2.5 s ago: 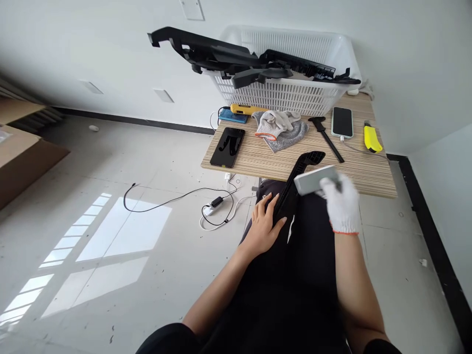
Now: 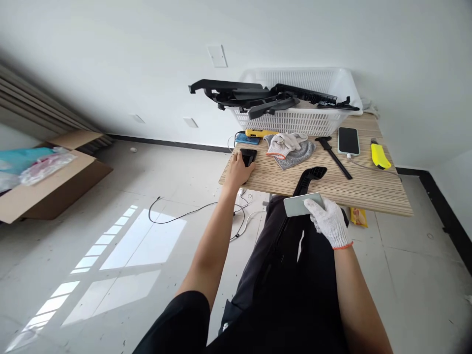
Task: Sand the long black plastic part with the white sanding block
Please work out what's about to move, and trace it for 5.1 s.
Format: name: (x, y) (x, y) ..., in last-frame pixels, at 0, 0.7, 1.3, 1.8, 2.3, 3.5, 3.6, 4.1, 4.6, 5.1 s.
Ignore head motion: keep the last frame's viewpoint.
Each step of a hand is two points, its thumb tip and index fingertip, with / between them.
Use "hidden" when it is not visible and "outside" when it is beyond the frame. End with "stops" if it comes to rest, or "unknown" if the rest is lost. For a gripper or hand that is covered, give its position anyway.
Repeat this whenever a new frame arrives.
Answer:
long black plastic part: (285, 226) (292, 221) (293, 218) (293, 218) (292, 217) stops
white and grey sanding block: (303, 205) (313, 192) (318, 184) (320, 184) (308, 185) (303, 189) (312, 184) (315, 182) (308, 182) (299, 190)
left hand: (252, 162)/(241, 149) (290, 233)/(286, 210) (290, 233)/(287, 210) (291, 233)/(287, 210) stops
right hand: (305, 199)/(308, 207) (312, 190)/(315, 187) (315, 182)/(317, 185) (318, 182)/(319, 185) (309, 191)/(310, 186) (310, 185)/(311, 181) (312, 181)/(311, 177) (313, 178)/(311, 170) (310, 180)/(307, 171) (306, 182)/(303, 176)

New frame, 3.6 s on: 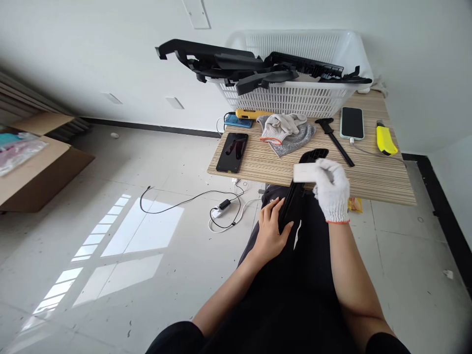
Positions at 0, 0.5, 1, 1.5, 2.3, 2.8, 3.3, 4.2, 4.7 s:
long black plastic part: (288, 207) (289, 207) (286, 205) (286, 207) (287, 206) (286, 205) (285, 207) (287, 209) (285, 188)
white and grey sanding block: (312, 173) (315, 171) (308, 171) (298, 179) (308, 171) (307, 172) (304, 169) (306, 171) (313, 171)
left hand: (288, 222)/(283, 201) (288, 222)/(283, 200) (287, 221)/(281, 200) (288, 221)/(282, 200) (288, 221)/(282, 200) (288, 221)/(282, 200) (287, 220)/(281, 200) (291, 220)/(285, 202) (274, 198)/(275, 185)
right hand: (312, 170)/(311, 165) (314, 167)/(311, 157) (309, 168)/(306, 158) (305, 171)/(302, 164) (308, 166)/(302, 160) (306, 169)/(300, 164) (303, 172)/(311, 150) (308, 172)/(310, 155) (320, 170)/(329, 157)

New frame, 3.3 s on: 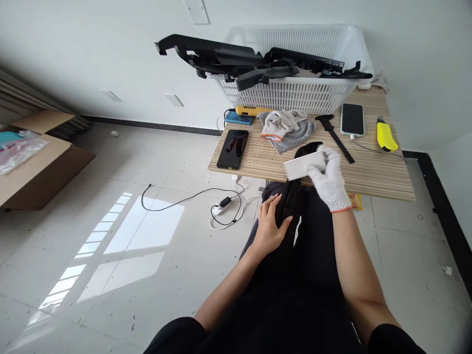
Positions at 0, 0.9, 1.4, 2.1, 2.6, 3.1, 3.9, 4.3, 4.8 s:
long black plastic part: (285, 203) (287, 204) (285, 184) (300, 178) (300, 179) (300, 179) (299, 180) (300, 180) (292, 182)
white and grey sanding block: (305, 165) (306, 168) (313, 167) (334, 170) (335, 169) (325, 171) (349, 156) (362, 148) (330, 164)
left hand: (288, 216)/(281, 197) (291, 216)/(285, 198) (274, 194)/(275, 181) (278, 187)/(288, 177) (306, 197)/(311, 177) (306, 196)/(308, 175) (303, 196)/(307, 175) (303, 195)/(308, 177) (299, 198)/(303, 182)
right hand: (303, 168)/(312, 146) (308, 168)/(310, 151) (320, 166)/(329, 153) (343, 170)/(354, 164) (348, 169)/(357, 163) (333, 167)/(343, 160) unknown

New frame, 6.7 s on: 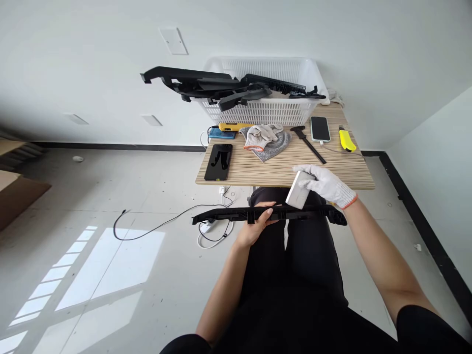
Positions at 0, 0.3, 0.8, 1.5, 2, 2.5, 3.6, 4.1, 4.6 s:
long black plastic part: (270, 213) (269, 221) (267, 223) (268, 223) (267, 223) (264, 223) (255, 229) stops
white and grey sanding block: (300, 189) (302, 202) (328, 178) (336, 191) (347, 194) (357, 197) (367, 225) (353, 228) (340, 233)
left hand: (271, 209)/(274, 204) (269, 216)/(271, 213) (268, 218)/(270, 216) (272, 221)/(269, 230) (270, 221)/(263, 231) (268, 222)/(259, 232) (255, 227)/(249, 238) stops
right hand: (299, 188)/(290, 174) (302, 196)/(292, 181) (324, 189)/(322, 176) (342, 195)/(339, 187) unknown

